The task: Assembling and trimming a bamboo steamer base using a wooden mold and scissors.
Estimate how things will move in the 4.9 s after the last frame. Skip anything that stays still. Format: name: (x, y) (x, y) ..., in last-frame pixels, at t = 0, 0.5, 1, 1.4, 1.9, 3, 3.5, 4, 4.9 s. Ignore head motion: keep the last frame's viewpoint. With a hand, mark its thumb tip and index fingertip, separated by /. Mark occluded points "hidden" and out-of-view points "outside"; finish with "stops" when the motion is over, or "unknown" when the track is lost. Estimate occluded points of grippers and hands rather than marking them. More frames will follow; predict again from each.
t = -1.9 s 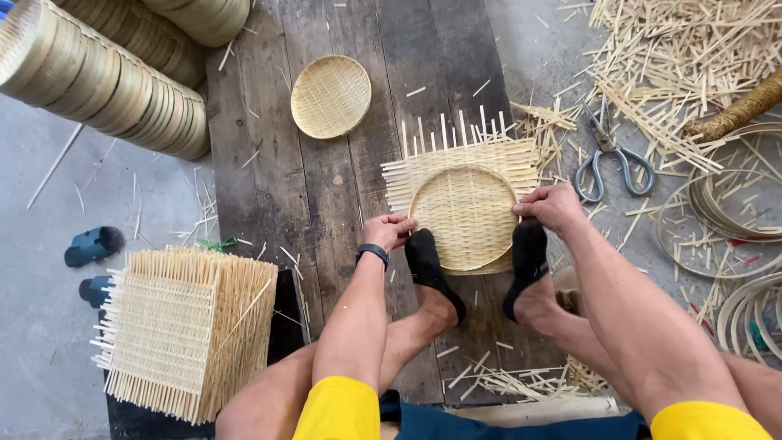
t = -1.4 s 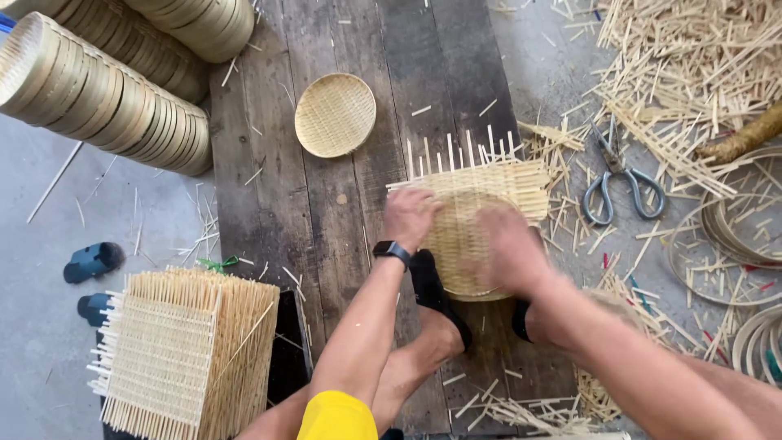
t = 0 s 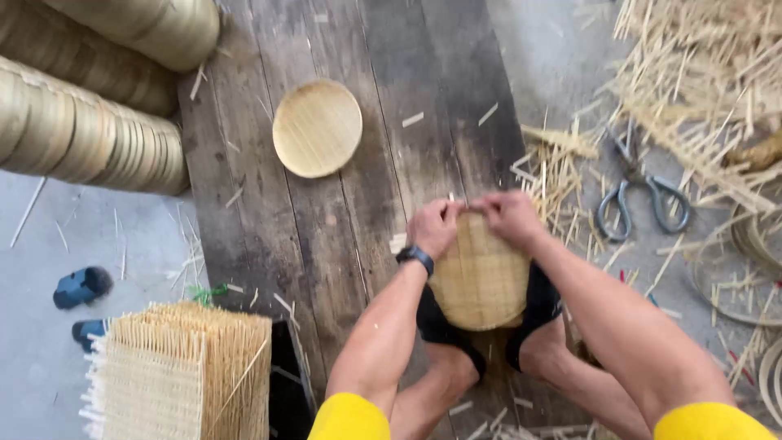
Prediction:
woven bamboo mat: (480, 269) (476, 259) (474, 241) (470, 240) (477, 232) (497, 242) (506, 252) stops
thin bamboo hoop: (480, 269) (476, 259) (474, 240) (467, 245) (475, 232) (497, 244) (508, 252) stops
round wooden mold: hidden hidden hidden (466, 245) (477, 231) (499, 243) (511, 252) stops
large metal scissors: (638, 186) (638, 186) (638, 186) (638, 186) (638, 202) (582, 236) (573, 226) (570, 219) (577, 229)
left hand: (461, 201)/(456, 210) (431, 200)/(433, 208) (475, 241)/(437, 236) (456, 275)/(441, 262) (499, 241)/(487, 213) (528, 261)/(487, 220) (528, 267)/(519, 238) (519, 285)/(529, 247) (515, 274)/(508, 223)
right hand: (480, 205)/(475, 205) (469, 171)/(457, 189) (710, 231)/(717, 231) (634, 221)/(647, 206) (621, 245)/(648, 236) (584, 259)/(612, 237) (582, 238)/(606, 223) (587, 231)/(609, 217) (593, 237)/(613, 221)

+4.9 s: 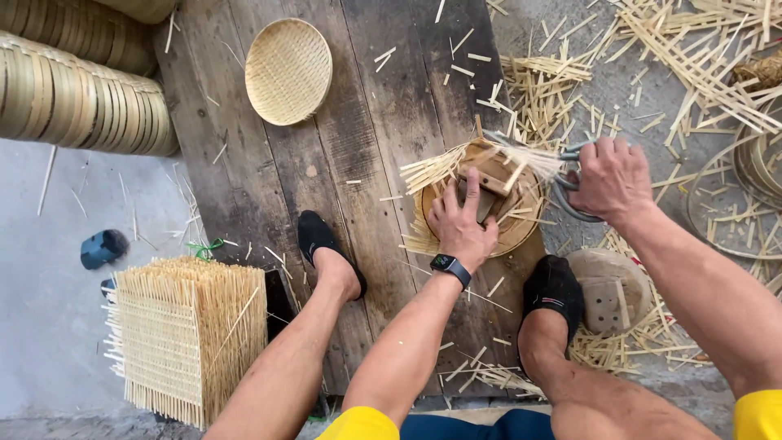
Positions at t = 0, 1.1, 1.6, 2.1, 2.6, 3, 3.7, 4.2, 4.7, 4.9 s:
woven bamboo mat: (477, 199) (470, 200) (474, 201) (473, 204) (471, 209) (469, 213) (482, 210) (486, 218) (483, 211) (479, 209)
thin bamboo hoop: (479, 202) (473, 202) (475, 205) (473, 206) (471, 209) (469, 213) (482, 210) (486, 218) (483, 211) (479, 209)
round wooden mold: (481, 198) (478, 202) (481, 205) (479, 205) (476, 209) (472, 212) (481, 216) (487, 220) (483, 206) (481, 207)
large metal scissors: (556, 169) (563, 169) (538, 164) (537, 163) (555, 168) (550, 168) (630, 150) stops
left hand: (485, 220)/(470, 167) (499, 225)/(495, 187) (484, 240)/(503, 205) (499, 221)/(486, 171) (486, 236)/(506, 197) (488, 231)/(508, 221) (474, 156)/(466, 155) (428, 211)/(427, 212) (438, 231)/(446, 228) (461, 248)/(467, 243)
right hand: (577, 176)/(602, 156) (578, 172)/(598, 162) (560, 178)/(586, 147) (563, 175)/(585, 156) (580, 177)/(601, 164) (573, 179)/(594, 168) (531, 189)/(533, 189) (542, 220)/(543, 221) (542, 231)/(534, 230) (530, 237)/(527, 240)

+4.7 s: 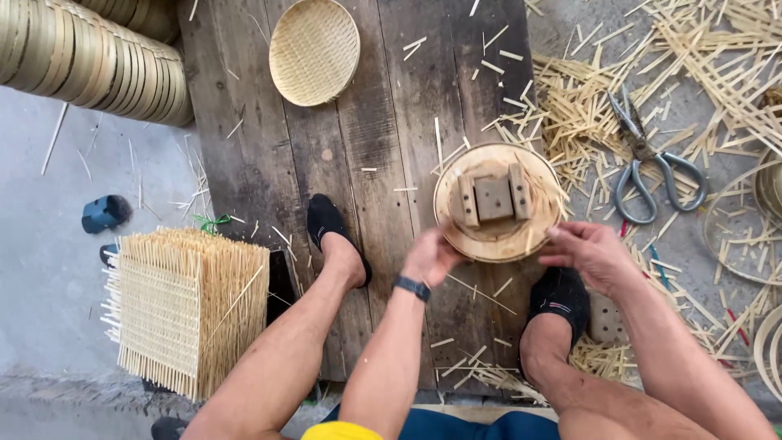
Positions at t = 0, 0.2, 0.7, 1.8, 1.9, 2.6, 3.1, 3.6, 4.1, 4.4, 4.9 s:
woven bamboo mat: (497, 203) (493, 201) (517, 204) (441, 205) (440, 192) (317, 53) (324, 59) (317, 39) stops
thin bamboo hoop: (497, 203) (493, 201) (520, 204) (441, 205) (440, 192) (317, 53) (324, 59) (317, 39) stops
round wooden mold: (495, 200) (492, 202) (538, 214) (606, 219) (605, 223) (647, 255) (630, 242) (497, 195) (479, 197) (476, 188) hidden
woven bamboo mat: (156, 314) (156, 314) (156, 314) (156, 314) (156, 314) (156, 314) (156, 314) (156, 314) (136, 335) (106, 326) (404, 170)
left hand: (447, 222)/(455, 221) (469, 241)/(475, 238) (491, 251)/(483, 222) (493, 227)/(468, 192) (483, 235)/(487, 212) (342, 107)/(350, 94) (357, 108)/(356, 98) (434, 192)/(433, 179) (334, 201)/(323, 189) (322, 208)/(315, 192) (389, 252)/(395, 240)
right hand: (552, 229)/(544, 228) (538, 236)/(535, 239) (540, 229)/(568, 200) (648, 239)/(617, 213) (648, 243)/(621, 226) (743, 239)/(727, 217) (701, 250)/(676, 228) (561, 200)/(546, 196) (525, 230)/(515, 223) (534, 224)/(531, 220) (600, 184)/(547, 187)

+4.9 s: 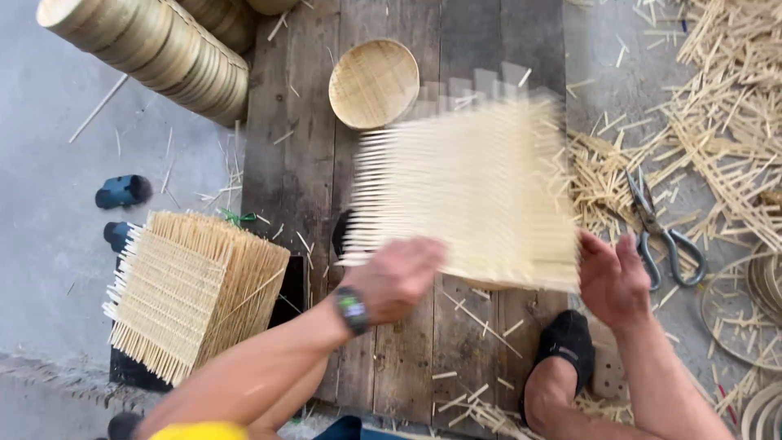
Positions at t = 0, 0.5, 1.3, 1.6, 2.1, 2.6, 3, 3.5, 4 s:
woven bamboo mat: (464, 189) (494, 237) (488, 218) (507, 218) stops
thin bamboo hoop: hidden hidden outside outside (585, 236) (567, 212) (576, 187) (532, 205) (503, 219)
left hand: (430, 262)/(436, 253) (437, 234)/(419, 223) (440, 224)/(413, 208) (477, 193)/(466, 180) (488, 194)/(505, 201) (469, 180)/(486, 199) (465, 193)/(474, 222) (433, 169)/(441, 187) (447, 212)/(443, 207)
right hand: (613, 238)/(566, 235) (543, 248)/(550, 240) (739, 325)/(747, 328) outside (709, 194)/(664, 210) (670, 181)/(653, 214) (689, 183)/(658, 203) (629, 186)/(607, 193) (561, 220)/(567, 214)

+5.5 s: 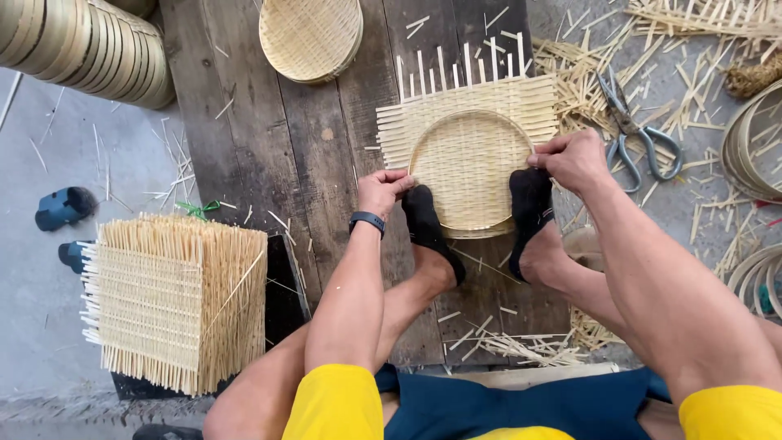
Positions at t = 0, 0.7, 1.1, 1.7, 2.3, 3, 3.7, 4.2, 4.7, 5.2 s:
round wooden mold: hidden hidden hidden hidden hidden hidden (468, 158) (506, 145) (497, 149) (499, 151)
large metal scissors: (633, 132) (633, 132) (633, 132) (633, 132) (633, 132) (633, 132) (612, 136) (620, 170) (614, 162) (606, 190)
woven bamboo mat: (468, 153) (477, 156) (483, 150) (476, 169) (475, 167) (472, 175) (480, 146) (517, 131) (501, 139) (501, 140)
thin bamboo hoop: (473, 171) (483, 173) (487, 167) (475, 176) (474, 172) (472, 179) (474, 157) (506, 140) (492, 150) (493, 151)
left hand: (412, 177)/(407, 172) (463, 111)/(460, 110) (465, 105)/(464, 103) (463, 109)/(459, 121) (459, 108)/(453, 126) (428, 121)/(433, 131) (475, 209)/(473, 199) (527, 171)/(502, 102) (520, 160)/(479, 109) (517, 169)/(471, 112)
right hand: (532, 155)/(540, 146) (446, 229)/(445, 180) (450, 214)/(447, 173) (482, 113)/(483, 113) (494, 109)/(486, 115) (464, 95)/(466, 95) (611, 177)/(637, 154) (608, 193)/(624, 190) (573, 180)/(572, 190) (598, 202)/(620, 190)

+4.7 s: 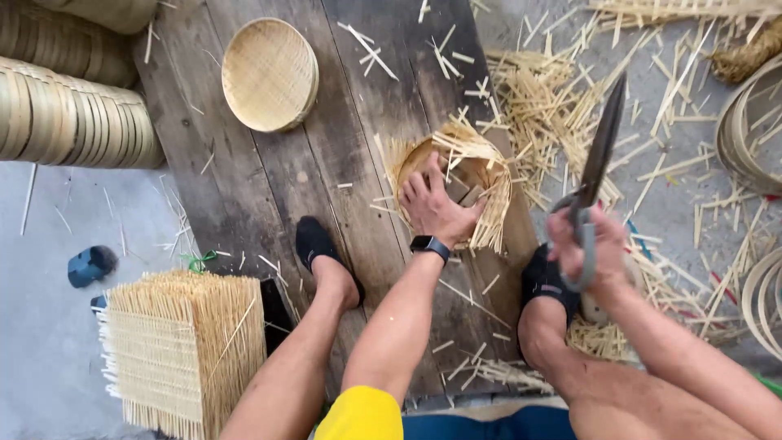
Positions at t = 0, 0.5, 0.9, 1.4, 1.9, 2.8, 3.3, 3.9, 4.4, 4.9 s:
round wooden mold: (458, 189) (462, 190) (468, 194) (472, 197) (476, 202) (478, 198) (470, 208) (468, 207) (474, 212) (462, 207)
large metal scissors: (589, 196) (591, 220) (562, 190) (567, 171) (564, 189) (547, 174) (544, 171) (537, 168) (531, 170) (529, 165)
woven bamboo mat: (455, 183) (456, 184) (462, 191) (469, 193) (476, 199) (475, 195) (466, 206) (464, 204) (468, 205) (461, 201)
thin bamboo hoop: (453, 191) (455, 191) (462, 197) (468, 198) (474, 202) (476, 200) (467, 209) (466, 207) (470, 210) (461, 207)
left hand: (486, 197)/(433, 151) (485, 206)/(426, 154) (501, 207)/(441, 170) (494, 220)/(452, 166) (485, 238)/(472, 171) (473, 238)/(488, 172) (456, 234)/(480, 178) (476, 241)/(486, 194) (465, 249)/(493, 209) (482, 225)/(432, 174)
right hand: (539, 221)/(546, 226) (578, 237)/(609, 219) (577, 213)/(603, 201) (577, 185)/(603, 177) (569, 182)/(594, 158) (566, 181)/(588, 162) (567, 182)/(587, 168) (555, 179)/(579, 161) (548, 173)/(573, 156) (540, 183)/(571, 158)

